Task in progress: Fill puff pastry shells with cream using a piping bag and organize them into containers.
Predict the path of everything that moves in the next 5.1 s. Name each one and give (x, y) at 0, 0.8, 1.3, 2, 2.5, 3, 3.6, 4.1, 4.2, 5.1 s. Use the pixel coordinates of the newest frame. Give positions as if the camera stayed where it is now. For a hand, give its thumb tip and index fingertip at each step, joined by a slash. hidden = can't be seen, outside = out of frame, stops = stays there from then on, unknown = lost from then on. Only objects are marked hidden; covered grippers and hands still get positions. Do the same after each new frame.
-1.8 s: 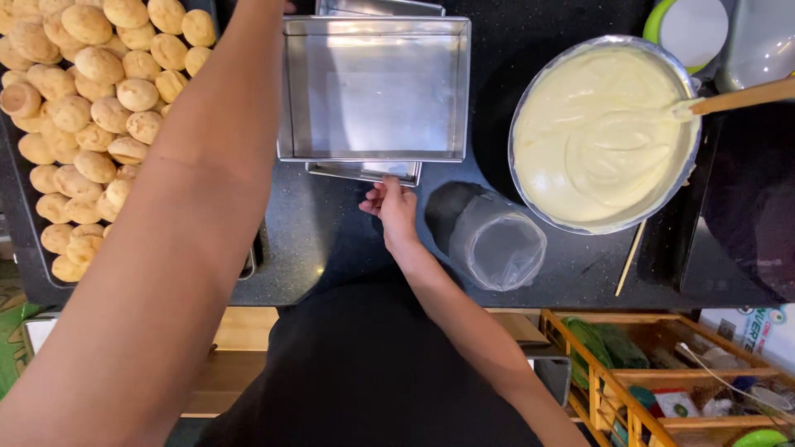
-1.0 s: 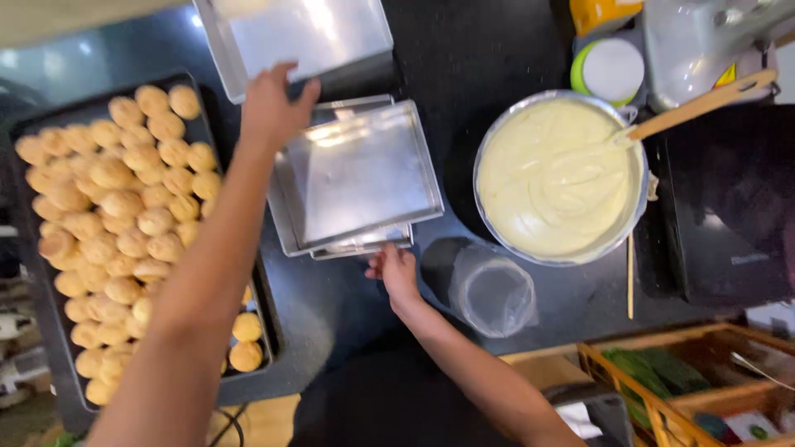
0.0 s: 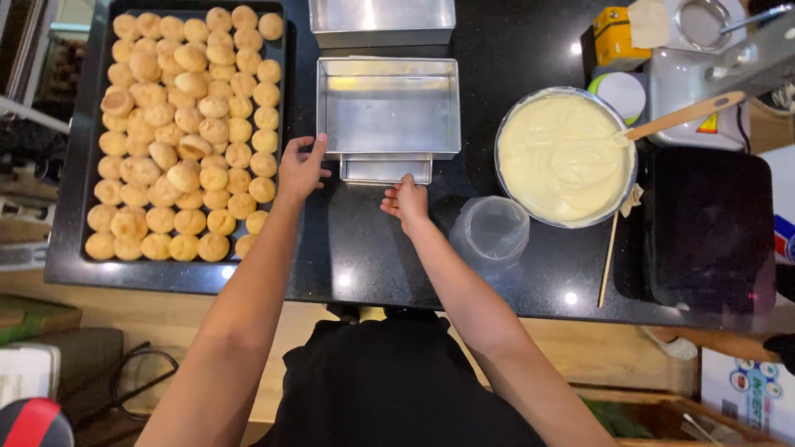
clear plastic cup: (492, 231) (492, 231) (492, 241) (469, 249) (462, 261) (481, 274) (485, 266) (533, 268) (544, 266) (552, 265)
clear plastic piping bag: (496, 228) (496, 228) (493, 237) (471, 250) (466, 262) (483, 276) (488, 266) (540, 268) (551, 266) (560, 264)
wooden-handled spatula: (652, 127) (652, 127) (652, 127) (652, 127) (652, 127) (652, 127) (652, 127) (665, 157) (663, 155) (627, 168)
metal bowl of cream: (566, 158) (566, 158) (566, 158) (566, 158) (566, 168) (584, 167) stops
left hand: (324, 138)/(313, 141) (388, 233)/(367, 216) (494, 285)/(471, 206) (487, 278)/(455, 232) (487, 283)/(440, 254) (506, 310)/(453, 251) (503, 299)/(479, 245) (534, 299)/(533, 241) (543, 298)/(546, 242) (549, 301)/(554, 245)
right hand: (404, 176)/(394, 187) (417, 290)/(417, 295) (538, 258)/(526, 232) (565, 248)/(521, 247) (665, 209)/(612, 202) (554, 270)/(553, 244) (496, 292)/(482, 278) (688, 152)/(738, 130) (674, 160)/(727, 144) (663, 171)/(680, 177)

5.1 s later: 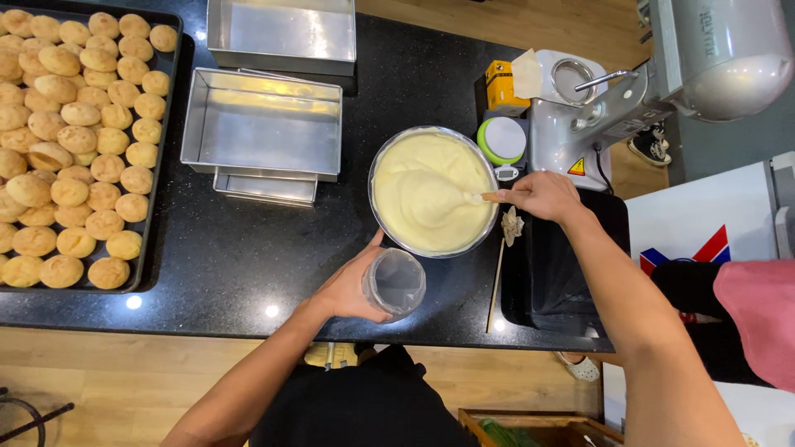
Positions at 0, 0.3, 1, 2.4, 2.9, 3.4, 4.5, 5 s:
clear plastic cup: (395, 282) (346, 255) (402, 161) (299, 213) (290, 197) (340, 143) (343, 219) (304, 197)
clear plastic piping bag: (397, 281) (348, 254) (409, 158) (303, 210) (296, 194) (362, 140) (341, 194) (307, 187)
wooden-handled spatula: (489, 196) (502, 191) (572, 123) (479, 174) (478, 184) (542, 156) (504, 147) (470, 182)
left hand: (387, 318)/(397, 262) (349, 297)/(343, 229) (414, 205)/(386, 123) (327, 244)/(277, 187) (313, 229)/(264, 171) (363, 182)/(336, 100) (366, 236)/(333, 179) (331, 228)/(284, 159)
right hand: (499, 198)/(517, 204) (517, 194)/(530, 203) (613, 126)/(626, 126) (486, 178)/(522, 170) (489, 192)/(510, 204) (573, 167)/(586, 175) (593, 147)/(618, 122) (470, 187)/(508, 187)

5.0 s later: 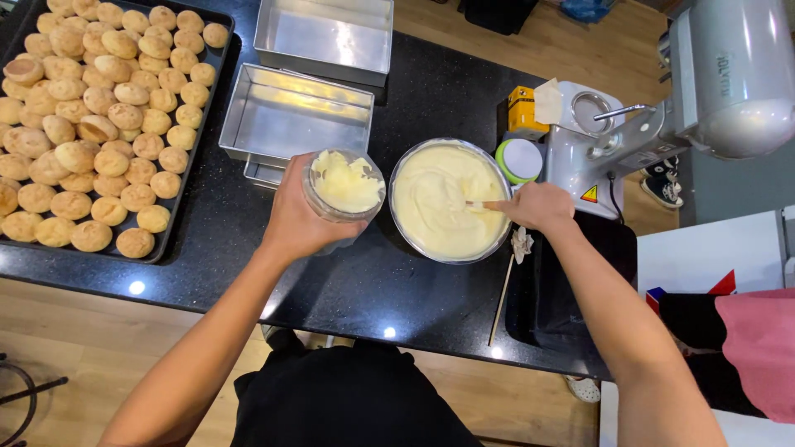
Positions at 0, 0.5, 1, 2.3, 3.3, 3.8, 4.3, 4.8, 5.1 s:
clear plastic cup: (342, 192) (363, 148) (396, 145) (351, 188) (345, 163) (425, 190) (394, 215) (337, 220) (324, 246)
clear plastic piping bag: (345, 184) (374, 147) (419, 144) (354, 181) (362, 162) (429, 184) (383, 177) (335, 209) (325, 243)
wooden-handled spatula: (487, 205) (514, 208) (577, 170) (549, 168) (520, 204) (548, 163) (493, 189) (558, 146) (482, 211)
left hand: (361, 223)/(329, 156) (372, 187)/(352, 111) (414, 178)/(411, 103) (373, 221)/(336, 153) (369, 192)/(342, 124) (443, 224)/(414, 152) (410, 219)/(382, 157) (357, 252)/(316, 184) (341, 277)/(305, 217)
right hand: (489, 207)/(524, 211) (538, 218)/(548, 228) (607, 180)/(617, 189) (566, 173)/(596, 168) (546, 209)/(552, 224) (570, 157)/(615, 135) (532, 166)/(548, 143) (602, 150)/(635, 134) (486, 210)/(520, 208)

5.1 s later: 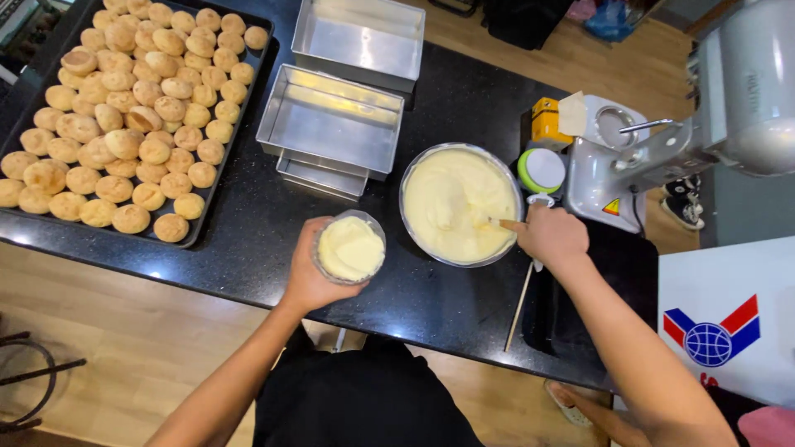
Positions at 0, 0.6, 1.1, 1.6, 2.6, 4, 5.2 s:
clear plastic piping bag: (350, 247) (344, 257) (331, 255) (318, 237) (273, 133) (328, 104) (317, 154)
wooden-handled spatula: (503, 223) (538, 242) stops
left hand: (365, 280)/(333, 221) (323, 299)/(314, 232) (285, 264)/(313, 281) (279, 230)/(279, 234) (336, 80)/(277, 40) (317, 135)/(271, 70) (326, 123)/(331, 112)
right hand: (505, 222)/(538, 223) (468, 308)/(446, 304) (372, 234)/(350, 240) (397, 229)/(400, 224) outside (351, 26)/(302, 23) (359, 77)/(348, 53)

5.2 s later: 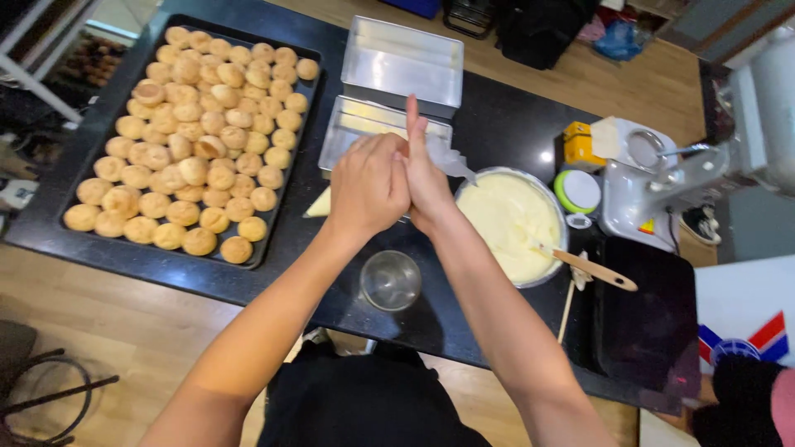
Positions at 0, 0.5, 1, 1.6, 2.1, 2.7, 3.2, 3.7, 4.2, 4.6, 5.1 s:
clear plastic piping bag: (385, 184) (241, 315) outside outside hidden hidden hidden hidden hidden outside outside
left hand: (396, 157)/(400, 147) (262, 271)/(276, 266) outside unknown
right hand: (426, 117)/(411, 95) (212, 232)/(177, 211) outside outside outside outside outside outside outside outside outside

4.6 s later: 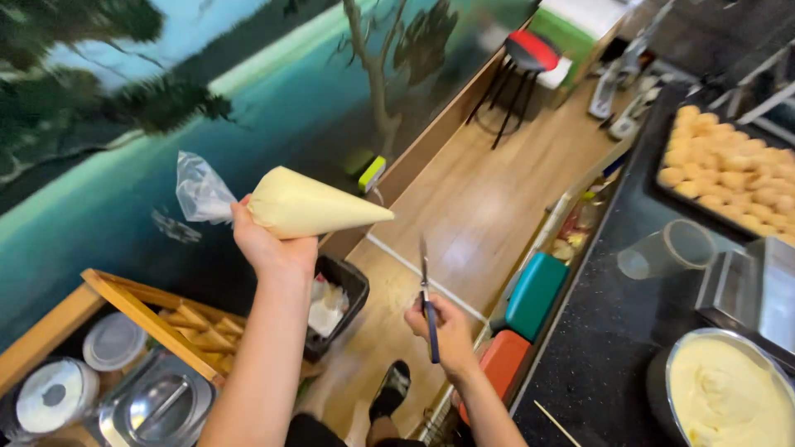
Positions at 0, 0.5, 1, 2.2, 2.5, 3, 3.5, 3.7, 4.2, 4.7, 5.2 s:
clear plastic piping bag: (298, 205) (288, 226) (286, 234) (271, 242) (271, 243) (285, 265) (459, 258) (543, 248) (648, 196) outside outside
yellow and black scissors: (427, 304) (384, 271) (382, 272) (373, 274) (383, 282) (440, 316) (624, 378) outside outside outside outside
left hand: (231, 203)/(254, 190) (222, 228)/(242, 214) (223, 237)/(241, 223) (202, 254)/(222, 238) (202, 257)/(221, 230) (234, 263)/(257, 235) (422, 242)/(449, 221) (505, 227)/(534, 209) (604, 165)/(650, 160) outside outside
right hand: (405, 321)/(412, 311) (371, 273)/(368, 285) (370, 273)/(368, 286) (366, 273)/(365, 296) (375, 281)/(374, 303) (435, 324)/(454, 339) (623, 379)/(621, 385) outside outside outside outside

